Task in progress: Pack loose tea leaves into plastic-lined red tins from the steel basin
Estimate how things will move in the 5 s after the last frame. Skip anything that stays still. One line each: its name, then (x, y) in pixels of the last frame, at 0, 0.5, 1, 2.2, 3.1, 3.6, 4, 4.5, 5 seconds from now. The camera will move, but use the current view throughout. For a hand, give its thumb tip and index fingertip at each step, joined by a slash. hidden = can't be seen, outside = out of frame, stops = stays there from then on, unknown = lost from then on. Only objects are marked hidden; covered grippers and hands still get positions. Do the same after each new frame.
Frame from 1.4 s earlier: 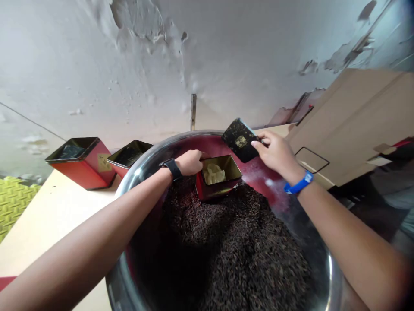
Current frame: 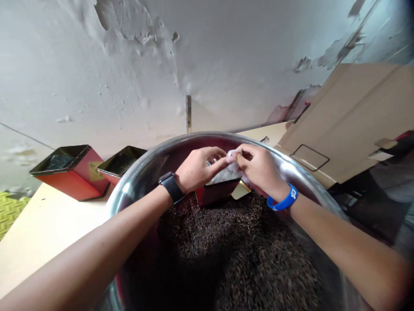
clear plastic liner bag: (225, 171) (217, 168) (217, 170) (218, 169) (221, 170) (218, 170) (218, 171) (217, 169) (212, 168)
left hand: (229, 161)/(227, 161) (196, 160)/(206, 153) (210, 175)/(205, 173) (205, 169)/(205, 162) (212, 181)/(202, 172) (202, 172)/(203, 173) (201, 161)/(201, 163) (199, 167)/(201, 157) (193, 169)/(198, 170)
right hand: (236, 152)/(234, 159) (235, 158)/(232, 158) (237, 163)/(227, 165) (231, 186)/(230, 171) (238, 201)/(233, 192) (231, 204)/(233, 196) (233, 206)/(233, 196) (227, 205)/(227, 197) (218, 184)/(212, 175)

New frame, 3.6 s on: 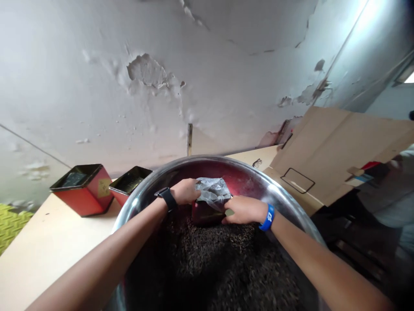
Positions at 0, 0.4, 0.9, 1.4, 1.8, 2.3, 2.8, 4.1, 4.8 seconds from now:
left hand: (199, 193)/(200, 194) (199, 183)/(198, 185) (197, 188)/(199, 179) (191, 190)/(196, 191) (194, 201)/(198, 194) (192, 198)/(199, 185) (194, 194)/(201, 188) (201, 191)/(200, 193) (200, 171)/(201, 172)
right hand: (223, 223)/(226, 216) (225, 225)/(225, 216) (219, 224)/(220, 216) (212, 205)/(207, 196) (207, 215)/(202, 205) (206, 225)/(201, 218) (205, 222)/(201, 214) (209, 198)/(204, 204) unknown

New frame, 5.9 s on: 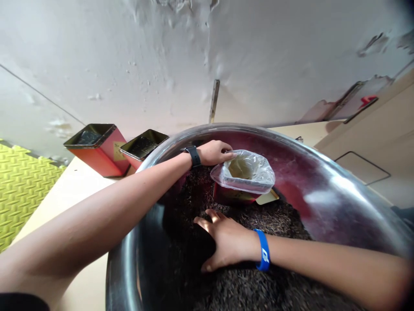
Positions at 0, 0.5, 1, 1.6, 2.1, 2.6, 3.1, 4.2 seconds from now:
clear plastic liner bag: (244, 171) (244, 172) (244, 174) (242, 176) (238, 178) (240, 177) stops
handful of dark tea leaves: hidden (207, 254) (214, 248) (252, 151) (251, 160) (258, 159) (255, 162) (256, 158)
left hand: (236, 156)/(233, 157) (235, 154)/(230, 157) (236, 156)/(232, 160) (236, 158)/(228, 165) (234, 159)/(228, 164) (235, 159)/(226, 166) (235, 159)/(230, 163) (253, 161)/(258, 161)
right hand: (208, 278)/(195, 218) (208, 277)/(206, 244) (213, 276)/(204, 256) (241, 158)/(238, 150) (242, 162)/(241, 161) (245, 158)/(256, 167) (241, 164)/(250, 166) (246, 160)/(253, 164)

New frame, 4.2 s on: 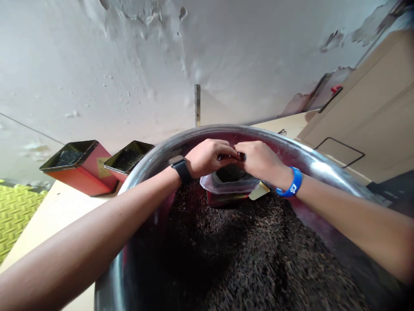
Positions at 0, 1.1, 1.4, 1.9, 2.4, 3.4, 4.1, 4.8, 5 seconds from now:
left hand: (237, 161)/(241, 160) (228, 148)/(228, 148) (225, 147)/(225, 148) (231, 155)/(228, 158) (232, 150)/(230, 153) (228, 154)/(229, 157) (225, 158)/(225, 159) (238, 162)/(243, 158) (238, 159)/(243, 155)
right hand: (231, 160)/(238, 163) (231, 152)/(230, 153) (250, 126)/(235, 139) (245, 133)/(231, 144) (239, 149)/(226, 138) (229, 154)/(222, 128) (262, 122)/(245, 120) (257, 125)/(233, 125) (259, 123)/(234, 125)

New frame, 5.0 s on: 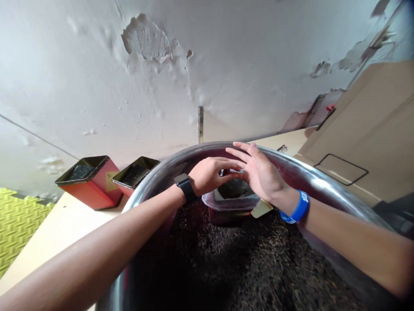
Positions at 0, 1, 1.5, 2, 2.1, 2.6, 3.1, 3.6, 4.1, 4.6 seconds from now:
handful of dark tea leaves: hidden hidden hidden hidden hidden hidden (207, 289) (232, 180) hidden hidden
left hand: (238, 176)/(243, 172) (229, 158)/(231, 155) (230, 162)/(233, 159) (213, 150)/(215, 150) (212, 151)/(213, 151) (212, 155)/(214, 155) (212, 153)/(213, 154) (214, 153)/(215, 154) (212, 150)/(213, 152) (211, 151)/(212, 153)
right hand: (256, 144)/(234, 144) (240, 168)/(224, 159) (239, 168)/(225, 164) (219, 207)/(201, 195) (209, 254)/(188, 225) outside/(188, 259) outside/(204, 296) (221, 187)/(223, 187) (207, 248)/(204, 244) (208, 244)/(213, 248)

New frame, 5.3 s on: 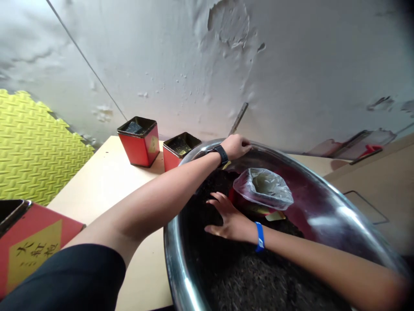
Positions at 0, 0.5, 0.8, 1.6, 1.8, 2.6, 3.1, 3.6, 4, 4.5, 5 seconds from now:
handful of dark tea leaves: hidden (205, 224) (234, 217) hidden hidden hidden hidden hidden hidden hidden hidden
handful of dark tea leaves: hidden hidden hidden hidden hidden (256, 218) (270, 181) (271, 185) (272, 186) hidden hidden
left hand: (251, 147)/(250, 149) (247, 148)/(247, 150) (247, 149)/(246, 151) (251, 153)/(250, 155) (253, 151)/(250, 153) (258, 162)/(255, 165) (261, 170)/(256, 174) (262, 171)/(253, 175) (262, 171)/(253, 175) (277, 168)/(275, 170) (279, 168)/(279, 169)
right hand: (208, 231)/(208, 203) (200, 236)/(200, 220) (227, 222)/(225, 215) (276, 192)/(271, 187) (246, 272)/(225, 229) (253, 232)/(244, 210) (261, 186)/(261, 178) (265, 182)/(259, 183) (266, 183)/(261, 184) (278, 175)/(270, 175) (282, 174)/(274, 173)

